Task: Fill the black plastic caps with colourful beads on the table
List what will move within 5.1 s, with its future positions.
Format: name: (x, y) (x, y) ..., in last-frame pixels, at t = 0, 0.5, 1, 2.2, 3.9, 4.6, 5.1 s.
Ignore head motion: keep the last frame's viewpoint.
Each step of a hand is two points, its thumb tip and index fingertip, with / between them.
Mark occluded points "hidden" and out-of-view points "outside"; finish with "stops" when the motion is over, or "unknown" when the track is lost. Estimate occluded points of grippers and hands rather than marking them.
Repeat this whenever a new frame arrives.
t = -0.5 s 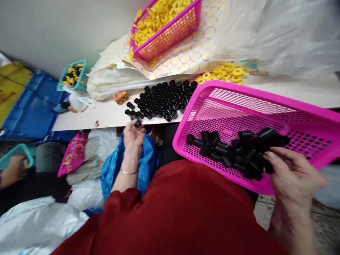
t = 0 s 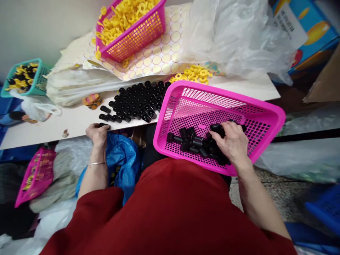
black plastic cap: (100, 125) (107, 118) stops
black plastic cap: (217, 129) (247, 126) (246, 142) (242, 140) (117, 126) hidden hidden
black plastic cap: hidden hidden hidden hidden hidden (208, 142) (224, 148)
left hand: (118, 112)/(124, 125) (129, 121)/(128, 123) (215, 138)/(225, 137) (226, 145)/(230, 137) (124, 122)/(126, 126) (147, 125)/(142, 120) (198, 137)/(199, 138)
right hand: (213, 131)/(217, 127) (246, 127)/(247, 119) (244, 142)/(248, 138) (237, 141)/(246, 133) (228, 142)/(228, 142) (207, 144)/(205, 141) (223, 152)/(227, 145)

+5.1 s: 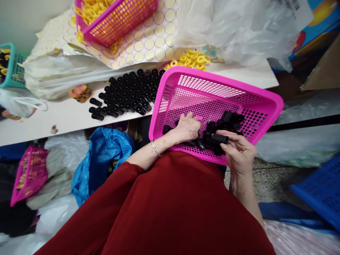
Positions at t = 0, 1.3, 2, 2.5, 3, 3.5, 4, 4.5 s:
black plastic cap: (220, 139) (235, 138) (237, 137) (236, 140) (234, 140) (232, 140) (216, 138) (123, 123)
small black plastic insert: hidden (209, 133) (217, 133) (213, 130) (216, 131) (219, 133) hidden hidden
left hand: (194, 129)/(196, 130) (213, 142)/(212, 131) (220, 140)/(222, 129) (220, 130)/(218, 125) (223, 131)/(214, 127) (230, 137)/(221, 132) (224, 144)/(219, 132) (129, 121)/(116, 117)
right hand: (219, 143)/(223, 136) (239, 140)/(240, 130) (237, 140)/(245, 129) (236, 143)/(245, 133) (229, 142)/(241, 135) (226, 143)/(240, 138) (211, 146)/(224, 134) (221, 133)/(225, 130)

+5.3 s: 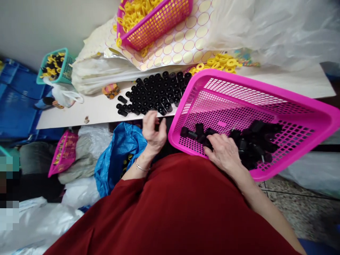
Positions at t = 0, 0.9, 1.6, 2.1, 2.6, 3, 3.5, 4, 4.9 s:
black plastic cap: hidden (312, 160) (290, 167) (279, 165) (278, 162) (274, 160) (274, 160) (282, 160) (276, 152)
small black plastic insert: hidden hidden hidden (250, 147) (253, 150) (252, 150) (255, 151) (258, 147) hidden
left hand: (162, 119)/(157, 113) (223, 141)/(227, 144) (244, 149)/(237, 144) (250, 153)/(255, 146) (253, 158)/(264, 148) (254, 160)/(272, 142) (259, 158)/(282, 139) (268, 158)/(272, 148) (279, 152)/(288, 154)
right hand: (206, 144)/(205, 139) (314, 168)/(312, 159) (277, 170)/(293, 164) (269, 167)/(285, 160) (270, 165)/(286, 156) (268, 164)/(284, 155) (266, 162)/(280, 153) (279, 165)/(291, 155) (282, 161)/(272, 148)

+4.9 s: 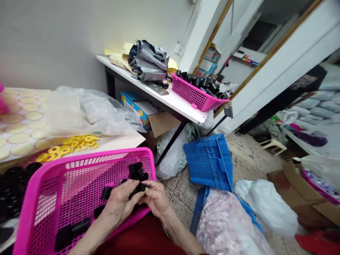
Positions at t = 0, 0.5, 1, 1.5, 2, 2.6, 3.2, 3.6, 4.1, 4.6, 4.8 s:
black plastic cap: (140, 188) outside outside outside hidden hidden hidden hidden hidden hidden hidden
black plastic cap: hidden hidden hidden hidden (145, 193) (141, 200) (142, 203) (149, 190) (155, 188) (153, 190) (151, 189)
left hand: (140, 188)/(143, 185) outside outside outside unknown
right hand: (145, 191)/(141, 185) (132, 190)/(135, 184) (127, 197)/(134, 190) (139, 203)/(142, 195) (143, 198)/(145, 189) (135, 210)/(138, 191) (137, 210)/(138, 198) (147, 192)/(150, 183) (150, 191)/(156, 181) (150, 196)/(154, 184) (147, 194)/(151, 182)

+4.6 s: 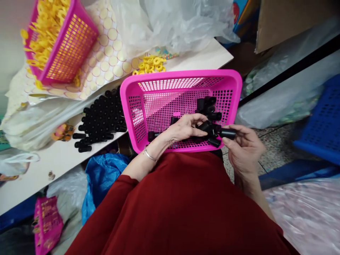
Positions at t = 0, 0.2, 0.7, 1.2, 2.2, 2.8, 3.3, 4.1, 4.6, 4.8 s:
black plastic cap: (228, 133) (226, 131) (214, 131) (170, 128) (87, 154) hidden hidden hidden hidden hidden
black plastic cap: hidden hidden hidden hidden hidden (208, 123) (208, 128) (192, 134) (84, 156) (86, 156)
small black plastic insert: hidden hidden hidden (157, 133) hidden (161, 138) (191, 131) hidden hidden hidden
left hand: (209, 135)/(209, 127) (210, 137)/(213, 123) (209, 140)/(213, 134) (180, 135)/(174, 122) (92, 134)/(98, 137) (162, 124)/(164, 132) (194, 124)/(191, 127) (198, 133)/(198, 127) (91, 149)/(86, 154) (92, 145)/(89, 153)
right hand: (220, 137)/(231, 126) (218, 134)/(229, 122) (211, 135)/(215, 121) (212, 131)/(214, 118) (197, 136)/(197, 129) (208, 125)/(204, 115) (211, 131)/(211, 121) (191, 140)/(194, 130) unknown

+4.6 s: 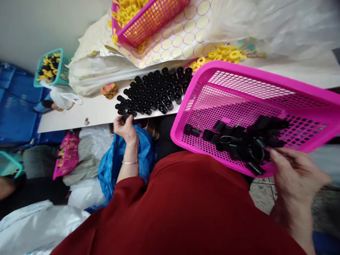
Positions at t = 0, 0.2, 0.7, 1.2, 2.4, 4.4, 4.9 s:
black plastic cap: hidden hidden hidden (269, 164) (319, 173) hidden hidden
left hand: (132, 114)/(126, 116) (132, 110)/(127, 116) (157, 112)/(155, 118) (232, 148)/(237, 151) (292, 150)/(294, 141) unknown

